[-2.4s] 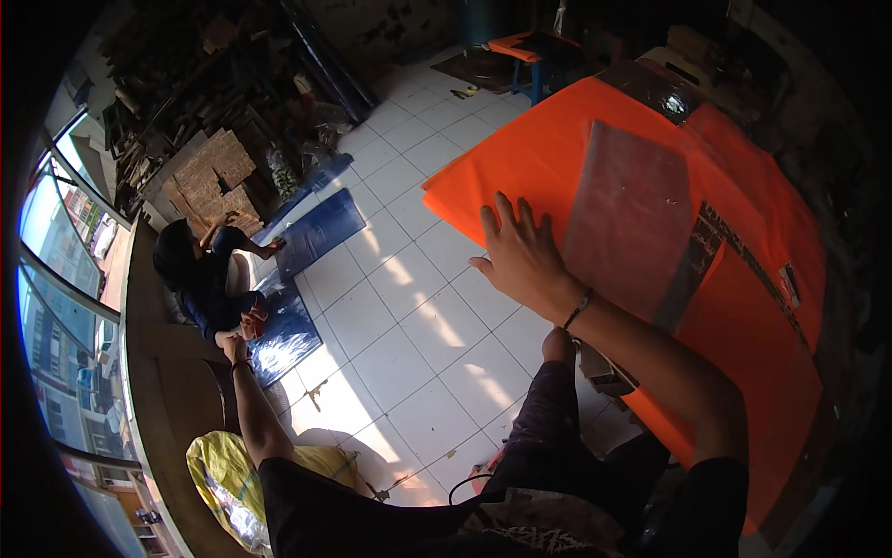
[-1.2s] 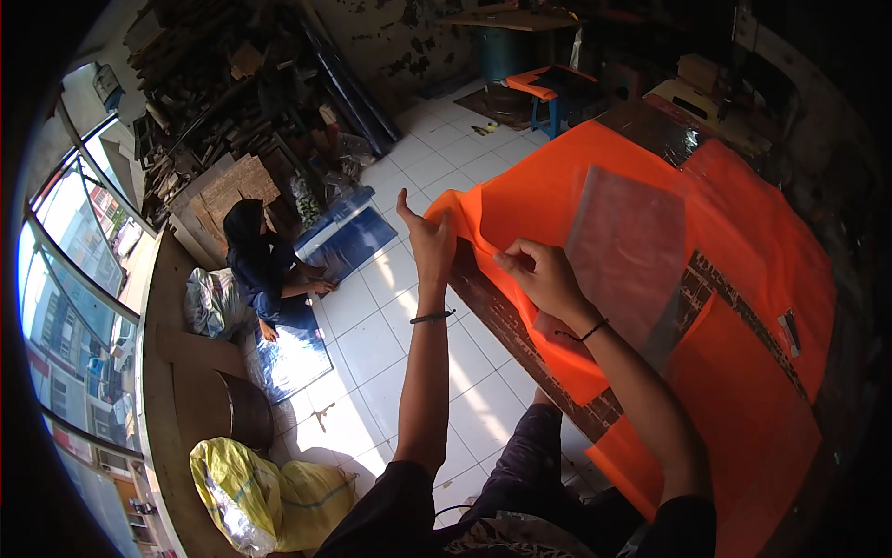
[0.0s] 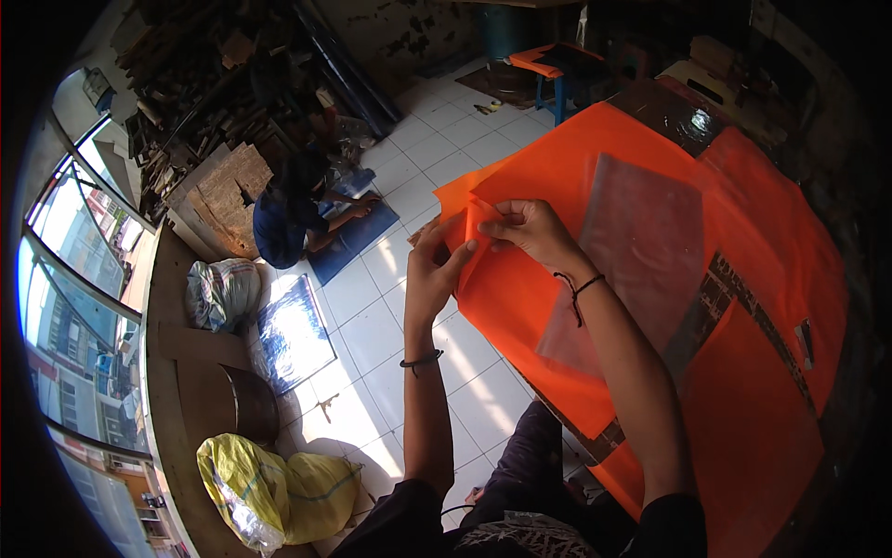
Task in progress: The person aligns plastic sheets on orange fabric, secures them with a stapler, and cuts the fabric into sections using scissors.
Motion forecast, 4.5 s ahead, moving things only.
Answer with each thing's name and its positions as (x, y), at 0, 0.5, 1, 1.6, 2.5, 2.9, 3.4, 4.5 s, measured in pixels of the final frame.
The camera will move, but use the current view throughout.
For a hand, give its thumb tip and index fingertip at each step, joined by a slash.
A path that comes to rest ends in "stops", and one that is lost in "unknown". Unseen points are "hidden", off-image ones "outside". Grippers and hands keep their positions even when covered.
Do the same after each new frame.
orange fabric piece: (551, 230) (562, 226) (559, 224) (563, 223) (575, 216) (558, 204) (567, 214) (547, 253)
left hand: (472, 237)/(467, 221) (470, 241)/(461, 222) (442, 234)/(448, 229) (443, 235)/(447, 225) (471, 257)/(451, 220) (439, 245)/(440, 244) (459, 262)/(462, 233) (460, 253)/(459, 229)
right hand: (483, 222)/(482, 216) (490, 202)/(488, 209) (488, 210)/(479, 206) (488, 212)/(476, 207) (498, 203)/(489, 190) (486, 204)/(475, 207) (483, 201)/(484, 220) (500, 170)/(492, 189)

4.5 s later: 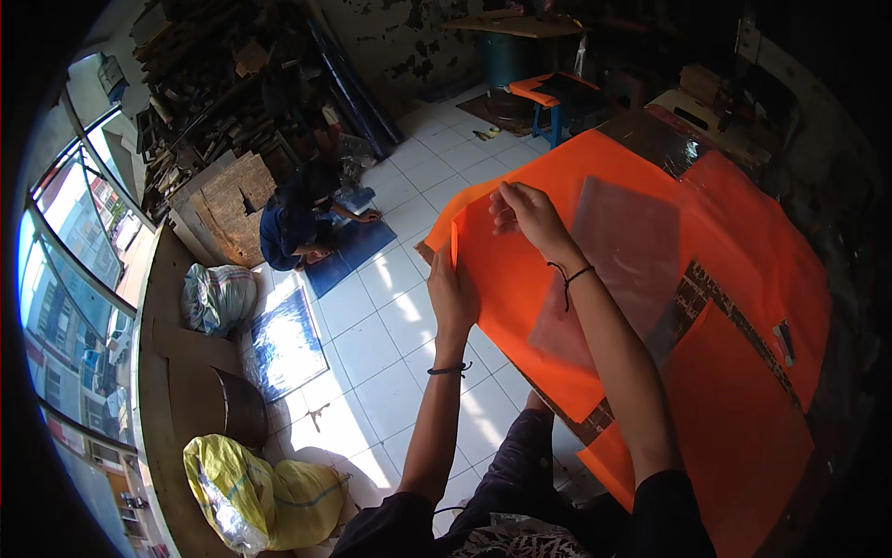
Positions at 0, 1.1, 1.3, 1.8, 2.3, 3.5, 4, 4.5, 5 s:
stack of translucent plastic sheets: (620, 272) (620, 272) (620, 272) (620, 272) (620, 272) (605, 269) (611, 271) (609, 252) (603, 262)
clear plastic sheet: (758, 500) (758, 500) (758, 500) (758, 500) (758, 500) (758, 500) (758, 500) (748, 524) (758, 516)
left hand: (459, 258)/(459, 237) (474, 253)/(469, 227) (511, 283)/(484, 241) (624, 512)/(675, 460) (595, 494)/(640, 448) (560, 255)/(543, 247) (566, 235)/(539, 216) (570, 200)/(566, 193) (569, 210)/(577, 190)
right hand: (498, 184)/(489, 202) (852, 346)/(847, 338) (759, 417)/(767, 390) (757, 414)/(768, 387) (758, 409)/(769, 390) (760, 410)/(772, 393) unknown

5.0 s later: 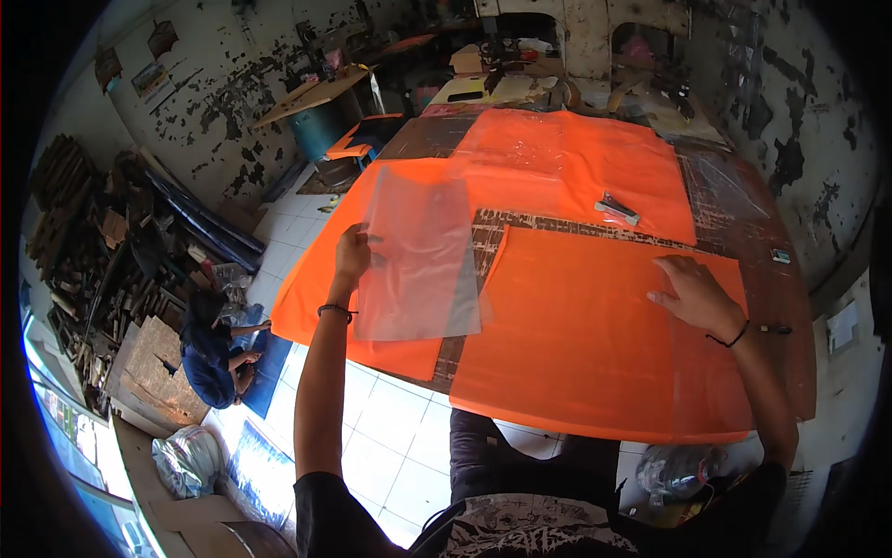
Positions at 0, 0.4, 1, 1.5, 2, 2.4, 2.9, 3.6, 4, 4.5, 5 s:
stack of translucent plastic sheets: (418, 258) (495, 135) (563, 141) (567, 157) (580, 178) (582, 189) (579, 178) (581, 170) (574, 167) (606, 181) (586, 205)
left hand: (368, 237)/(370, 218) (402, 126)/(414, 108) (483, 142)/(491, 123) (502, 128)/(524, 127) (492, 78)/(513, 87) (515, 115)/(540, 113) (498, 97)/(524, 96) (502, 109)/(531, 116) (524, 30)/(547, 63) (543, 136)/(548, 163) (486, 216)/(494, 227)
right hand: (652, 296)/(658, 259) (603, 182)/(613, 153) (632, 137)/(623, 123) (634, 125)/(626, 116) (641, 116)/(637, 118) (662, 118)/(649, 116) (652, 88)/(644, 85) (656, 88)/(652, 82) (612, 26)/(615, 8) (565, 29)/(581, 34) (647, 65)/(651, 75)

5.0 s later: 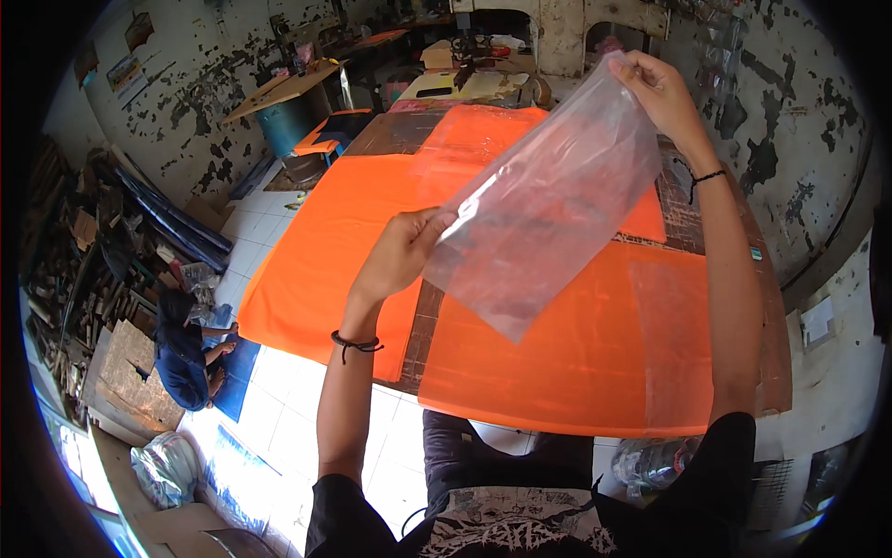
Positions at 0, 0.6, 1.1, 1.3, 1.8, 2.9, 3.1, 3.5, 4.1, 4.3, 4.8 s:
stack of translucent plastic sheets: (551, 202) (524, 314) (520, 322) (519, 325) (519, 323) (516, 321) (517, 323) (518, 323) (522, 318) (537, 304) (742, 203)
left hand: (448, 214)/(456, 225) (446, 373)/(461, 350) (431, 386)/(440, 377) (421, 388)/(429, 380) (425, 385)/(423, 377) (418, 384)/(412, 384) (413, 386)/(411, 386) (413, 388)/(417, 370) (398, 369)/(403, 359) (402, 302)/(398, 306) (684, 168)/(687, 137)
right hand: (618, 63)/(622, 73) (642, 346)/(637, 339) (622, 371)/(616, 358) (626, 366)/(622, 355) (630, 357)/(627, 348) (622, 367)/(634, 358) (623, 369)/(631, 360) (624, 369)/(630, 363) (620, 370)/(625, 361) (596, 348)/(599, 335) (811, 197)/(801, 191)

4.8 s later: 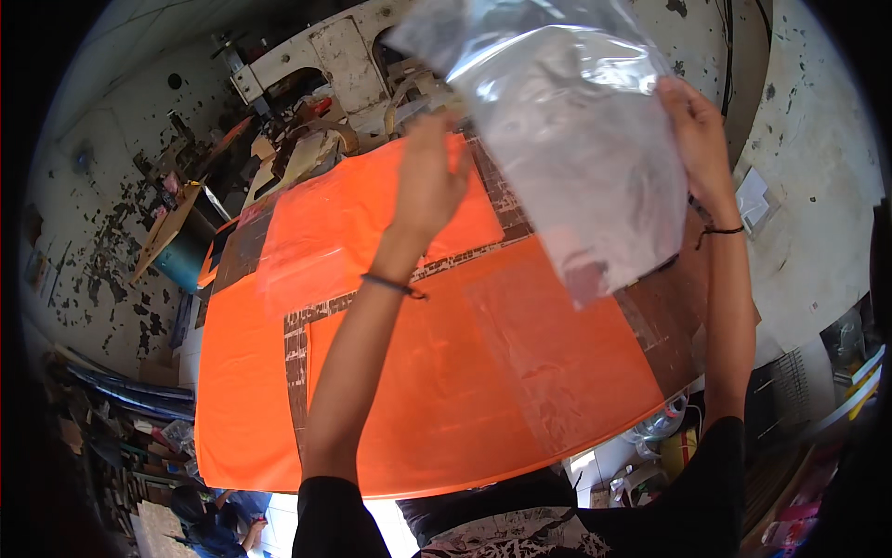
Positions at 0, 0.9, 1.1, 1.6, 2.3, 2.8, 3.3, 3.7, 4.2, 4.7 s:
clear plastic sheet: (519, 149) (450, 172) (461, 306) (426, 399) (402, 399) (406, 407) (414, 408) (405, 405) (399, 405) (392, 407)
left hand: (469, 158)/(454, 122) (397, 181)/(391, 176) (407, 352)/(413, 337) (387, 497)/(388, 486) (368, 489)/(370, 485) (364, 494)/(375, 486) (371, 497)/(380, 487) (369, 502)/(389, 499) stops
right hand: (660, 85)/(645, 85) (610, 94)/(607, 102) (605, 131)/(613, 129) (463, 405)/(448, 366) (368, 371)/(357, 341) (332, 349)/(319, 322) (332, 350)/(320, 315) (328, 359)/(319, 316) (321, 360)/(318, 321) unknown

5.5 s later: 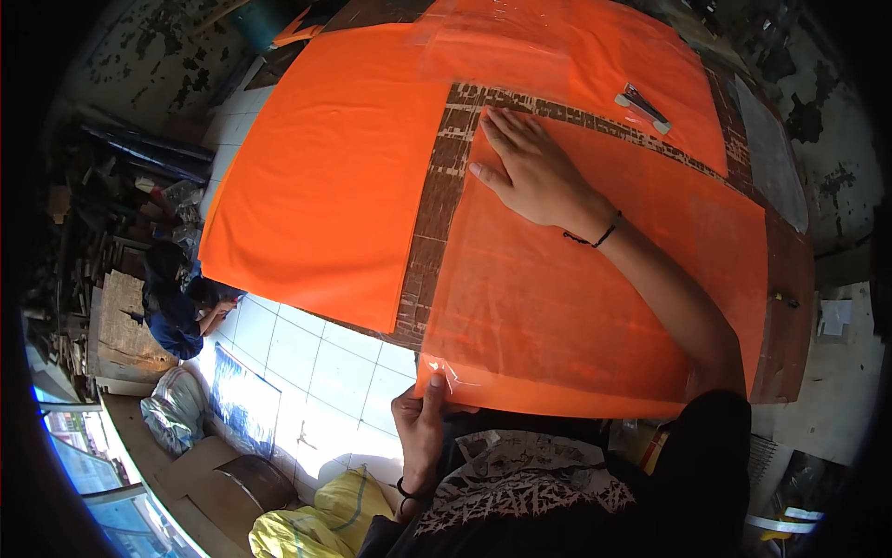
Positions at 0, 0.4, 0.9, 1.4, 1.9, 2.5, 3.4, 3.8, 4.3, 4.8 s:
clear plastic sheet: (532, 272) (532, 273) (529, 268) (531, 281) (532, 269) (550, 253) (567, 271) (578, 269) (614, 247) hidden
clear plastic sheet: (704, 272) (704, 272) (704, 272) (704, 272) (704, 272) (704, 272) (664, 289) (683, 249) (640, 268) hidden
left hand: (434, 372)/(456, 382) (436, 370)/(458, 376) (435, 371)/(455, 394) (505, 389)/(511, 389) (453, 375)/(467, 375) (440, 337)/(435, 347) (445, 338)/(456, 345) (487, 357)/(488, 360) (553, 330)/(566, 335) (602, 376)/(603, 319)

